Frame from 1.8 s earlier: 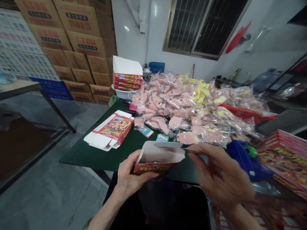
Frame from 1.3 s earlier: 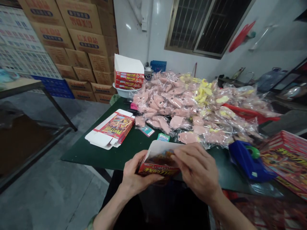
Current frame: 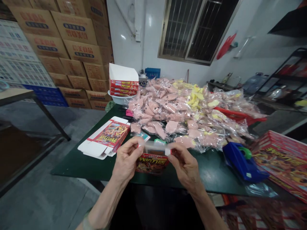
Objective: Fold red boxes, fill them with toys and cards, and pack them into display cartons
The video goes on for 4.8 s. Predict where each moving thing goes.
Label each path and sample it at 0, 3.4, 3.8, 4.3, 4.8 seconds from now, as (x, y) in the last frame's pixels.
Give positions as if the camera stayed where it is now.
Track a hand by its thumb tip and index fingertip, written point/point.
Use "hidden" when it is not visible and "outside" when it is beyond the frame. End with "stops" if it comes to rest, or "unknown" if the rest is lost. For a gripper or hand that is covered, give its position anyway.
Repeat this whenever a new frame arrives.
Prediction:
red toy box: (153, 161) hidden (157, 164) stops
right hand: (169, 156)/(167, 148) (260, 175)/(260, 179) (180, 171)/(196, 147) (162, 161)/(173, 153) (165, 179)/(174, 160)

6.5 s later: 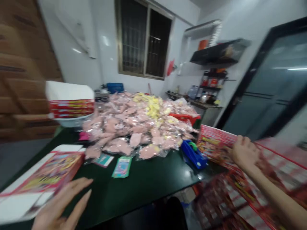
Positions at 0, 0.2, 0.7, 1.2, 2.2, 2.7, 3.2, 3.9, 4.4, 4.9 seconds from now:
red toy box: (48, 174) (56, 171) (52, 180) (94, 192) (111, 182) (114, 194) (120, 191) (117, 185) (116, 183) (116, 187)
right hand: (230, 143)/(237, 138) (172, 146)/(171, 139) (48, 159)/(57, 153) (58, 185)/(64, 191) (126, 170)/(119, 162) (130, 169)/(132, 151) (135, 167)/(134, 168) (129, 171)/(127, 166) (129, 174)/(125, 167) (127, 179)/(119, 178)

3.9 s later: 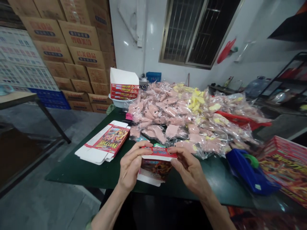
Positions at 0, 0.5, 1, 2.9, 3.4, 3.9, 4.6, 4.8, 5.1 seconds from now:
red toy box: (156, 165) (156, 164) (156, 167) hidden hidden (151, 156) (155, 157) stops
left hand: (143, 156)/(151, 153) (149, 158)/(148, 151) (147, 162)/(150, 161) unknown
right hand: (172, 158)/(169, 152) (172, 161)/(168, 153) (172, 166)/(164, 161) (264, 166)/(263, 168) (271, 179)/(268, 177) (258, 185)/(253, 189) (159, 152)/(173, 141) (158, 153)/(172, 143) (157, 152)/(171, 146)

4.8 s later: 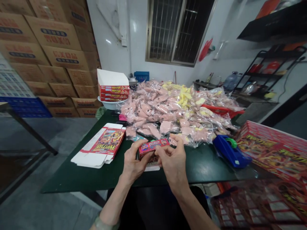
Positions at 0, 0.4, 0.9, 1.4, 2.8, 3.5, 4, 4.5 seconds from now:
red toy box: (153, 152) (153, 152) (155, 152) (159, 152) (135, 162) (149, 160) (160, 168) (157, 166)
bagged pink toy: (166, 127) (166, 127) (166, 127) (166, 127) (178, 165) (169, 159) (185, 148) (169, 151)
left hand: (151, 151)/(146, 142) (150, 151)/(148, 141) (153, 150)/(155, 141) (136, 155)/(125, 144) (140, 165)/(133, 163) (147, 158)/(144, 172) (146, 156)/(144, 172) (153, 159)/(148, 171)
right hand: (157, 146)/(168, 136) (156, 146)/(167, 140) (151, 159)/(157, 152) (168, 152)/(172, 153) (182, 165)/(174, 163) (175, 161)/(170, 158) (184, 150)/(184, 149) (177, 150)/(180, 147)

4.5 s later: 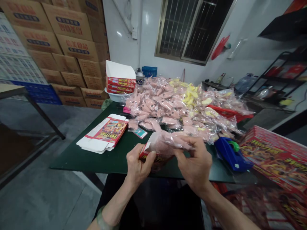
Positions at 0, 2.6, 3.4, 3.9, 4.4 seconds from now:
red toy box: (154, 157) (81, 159) (190, 156) (192, 159) (192, 159)
bagged pink toy: (133, 125) (133, 125) (133, 125) (133, 125) (131, 132)
stack of teal cards: (140, 133) (140, 133) (140, 133) (143, 132) (136, 143)
orange picture card: hidden (157, 143) (230, 137) (234, 158) (193, 164)
left hand: (152, 150)/(146, 160) (72, 170)/(70, 169) (185, 144)/(183, 145) (146, 140)/(145, 135) (134, 146)/(135, 148)
right hand: (176, 143)/(179, 141) (159, 150)/(157, 155) (246, 138)/(240, 145) (245, 161)/(247, 166) (203, 159)/(203, 166)

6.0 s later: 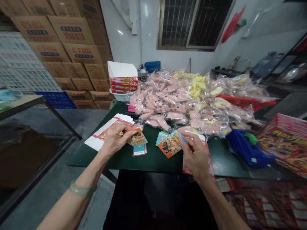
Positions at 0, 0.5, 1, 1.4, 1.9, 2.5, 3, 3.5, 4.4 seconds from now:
red toy box: (198, 157) (198, 157) (198, 157) (201, 157) (183, 161) (173, 164) (170, 151) stops
orange picture card: (171, 145) (159, 157) (230, 144) (211, 152) (243, 170) hidden hidden hidden hidden
orange picture card: (137, 137) (154, 156) (230, 144) (211, 152) (243, 170) hidden hidden hidden hidden
left hand: (137, 131)/(132, 134) (157, 149)/(153, 152) (151, 160)/(150, 153) (198, 149)/(192, 145) (166, 165)/(159, 156) (164, 172)/(165, 163) (159, 159)/(154, 143) (159, 143)/(158, 143) (162, 145)/(162, 141)
right hand: (181, 141)/(180, 137) (163, 151)/(163, 156) (239, 145)/(246, 142) (222, 155)/(221, 156) (252, 174)/(286, 171) (176, 169)/(177, 158) (180, 151)/(189, 139) (189, 148)/(187, 143) (186, 151)/(185, 145)

